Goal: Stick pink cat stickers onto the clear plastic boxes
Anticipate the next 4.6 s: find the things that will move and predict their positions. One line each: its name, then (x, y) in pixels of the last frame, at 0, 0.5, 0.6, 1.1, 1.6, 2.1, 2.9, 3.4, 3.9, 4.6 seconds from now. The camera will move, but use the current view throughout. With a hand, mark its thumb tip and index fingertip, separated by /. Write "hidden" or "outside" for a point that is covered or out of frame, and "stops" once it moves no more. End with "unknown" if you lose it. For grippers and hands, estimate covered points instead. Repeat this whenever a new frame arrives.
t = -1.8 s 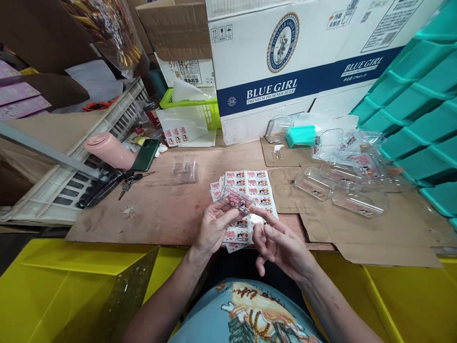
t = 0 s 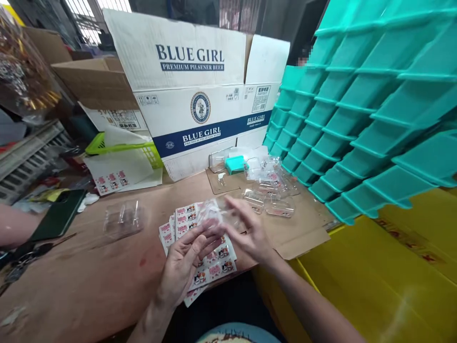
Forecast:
clear plastic box: (216, 212) (280, 179) (276, 177) (283, 177) stops
mostly used white sticker sheet: (120, 171) (120, 171) (120, 171) (114, 170) (137, 254) (204, 248) (202, 247) (206, 253) (201, 251) (202, 247)
pink cat sticker: hidden hidden hidden hidden hidden hidden hidden (190, 225) (199, 212) (209, 212)
left hand: (200, 240)/(206, 228) (89, 196)/(81, 188) (98, 188)/(84, 181) (100, 176)/(100, 180) (142, 237)/(136, 230) (185, 238)/(188, 231) (187, 239)/(189, 242) (187, 239)/(191, 242) (185, 213)/(210, 227) (169, 230)/(161, 212)
right hand: (227, 221)/(228, 194) (283, 179)/(286, 161) (270, 188)/(271, 170) (234, 218)/(228, 205) (166, 236)/(163, 225) (211, 226)/(218, 230) (190, 236)/(188, 235) (193, 229)/(195, 235) (208, 213)/(204, 213) (215, 214)/(215, 215)

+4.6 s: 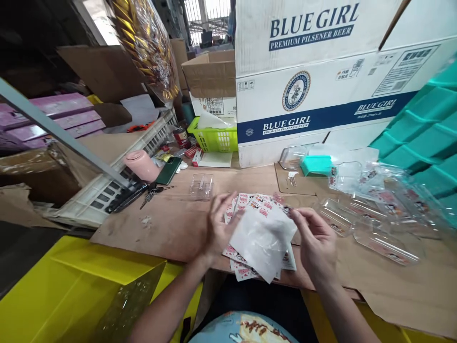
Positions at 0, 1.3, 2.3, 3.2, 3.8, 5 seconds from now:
clear plastic box: (201, 185) (252, 209) (258, 227) (257, 227) (253, 225) (385, 196)
pink cat sticker: (283, 209) (270, 171) (262, 230) (261, 229) (261, 227) (393, 202)
left hand: (242, 210)/(237, 191) (258, 235)/(264, 227) (268, 236)/(269, 229) (264, 238)/(268, 229) (256, 221)/(263, 222) (270, 227)/(259, 204)
right hand: (292, 214)/(291, 214) (254, 214)/(268, 178) (289, 255)/(273, 236) (281, 251)/(270, 235) (277, 244)/(267, 234) (392, 214)/(437, 195)

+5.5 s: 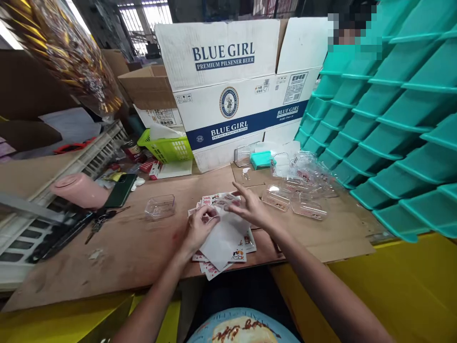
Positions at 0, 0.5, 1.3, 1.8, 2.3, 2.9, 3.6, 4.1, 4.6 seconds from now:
mostly used white sticker sheet: (223, 234) (219, 240) (218, 235) (218, 235) (220, 237) (219, 231) (198, 232) (187, 207) hidden
pink cat sticker: hidden hidden hidden (217, 197) (221, 198) (240, 184) (222, 209) (223, 216) (234, 217)
left hand: (218, 217)/(215, 218) (218, 213)/(218, 211) (215, 212)/(217, 215) (215, 213)/(216, 210) (217, 212)/(216, 209) (209, 212)/(207, 199) (223, 221)/(220, 192) (173, 204)/(168, 211) unknown
right hand: (226, 208)/(228, 192) (227, 202)/(226, 198) (217, 209)/(213, 210) (217, 207)/(215, 207) (220, 205)/(219, 206) (246, 182)/(244, 186) (228, 207)/(226, 208) (231, 219)/(232, 222) (244, 218)/(243, 219)

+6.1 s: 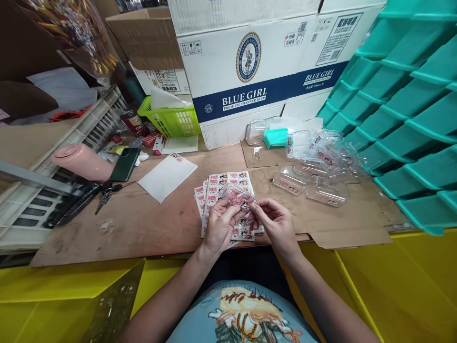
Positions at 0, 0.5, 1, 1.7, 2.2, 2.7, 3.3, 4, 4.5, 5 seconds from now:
clear plastic box: (236, 199) (239, 199) (240, 200) (237, 202) (240, 201) (240, 201) (239, 200) (240, 201) (356, 143) (327, 139)
mostly used white sticker sheet: (167, 176) (167, 176) (167, 176) (167, 176) (167, 176) (167, 176) (167, 176) (167, 176) (167, 176) (101, 160)
pink cat sticker: (241, 201) (242, 201) (244, 201) (246, 199) (243, 202) (243, 202) (243, 201) (243, 201) (361, 144) (367, 142)
left hand: (243, 205)/(242, 198) (245, 206)/(245, 201) (246, 207)/(245, 200) (245, 207)/(242, 197) (249, 208)/(248, 202) (248, 208)/(246, 201) (247, 209)/(243, 202) (238, 199)/(239, 198) (216, 193)/(214, 181) (95, 162)/(77, 153)
right hand: (253, 207)/(254, 211) (254, 205)/(256, 210) (255, 205)/(257, 210) (262, 206)/(263, 211) (256, 207)/(259, 212) (256, 206)/(258, 212) (252, 205)/(257, 212) (259, 204)/(269, 197) (355, 146)/(358, 133) (292, 171)/(298, 146)

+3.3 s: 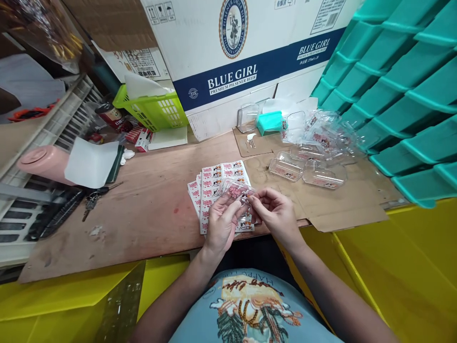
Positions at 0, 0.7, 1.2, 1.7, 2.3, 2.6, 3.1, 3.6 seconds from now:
clear plastic box: (234, 194) (232, 194) (337, 128) (322, 122) (360, 121) stops
mostly used white sticker sheet: (92, 163) (92, 163) (92, 163) (83, 162) (209, 193) (225, 206) (230, 219) (234, 218)
pink cat sticker: (239, 195) (236, 194) (339, 129) (349, 125) (362, 120) stops
pink cat sticker: hidden hidden hidden hidden (185, 170) (208, 176) (215, 183) (227, 175)
left hand: (244, 202)/(239, 195) (233, 192)/(234, 192) (209, 189)/(205, 176) (70, 166)/(46, 157) (233, 234)/(236, 213) (209, 185)/(207, 183) (223, 190)/(229, 195) (224, 188)/(227, 189)
right hand: (249, 198)/(254, 204) (257, 195)/(266, 187) (358, 123)/(360, 109) (289, 157)/(295, 129) (217, 184)/(219, 184) (243, 189)/(243, 179) (227, 188)/(221, 184) (240, 171)/(241, 176)

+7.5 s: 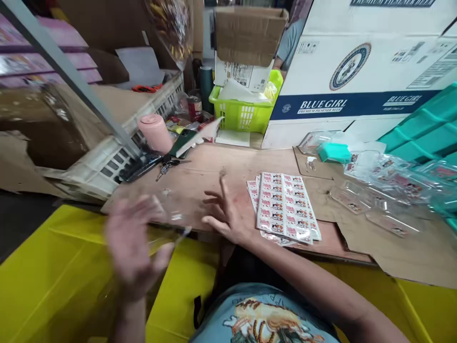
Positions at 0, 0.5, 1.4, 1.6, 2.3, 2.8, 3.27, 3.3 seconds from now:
clear plastic box: (170, 210) (290, 201) (304, 207) (311, 216) (312, 220) (314, 221) (318, 221) (319, 220)
pink cat sticker: (223, 174) (336, 171) (350, 210) (346, 221) (336, 222) (330, 224) (323, 225) (323, 224)
left hand: (198, 236)/(153, 195) (281, 211)/(281, 211) (309, 208)/(305, 197) (313, 214)/(309, 201) (316, 220)/(313, 206) (320, 225)/(313, 208) stops
right hand: (204, 226)/(222, 181) (300, 218)/(308, 177) (356, 219)/(358, 213) (356, 233)/(357, 226) (349, 235)/(346, 230) (346, 232)/(338, 234) stops

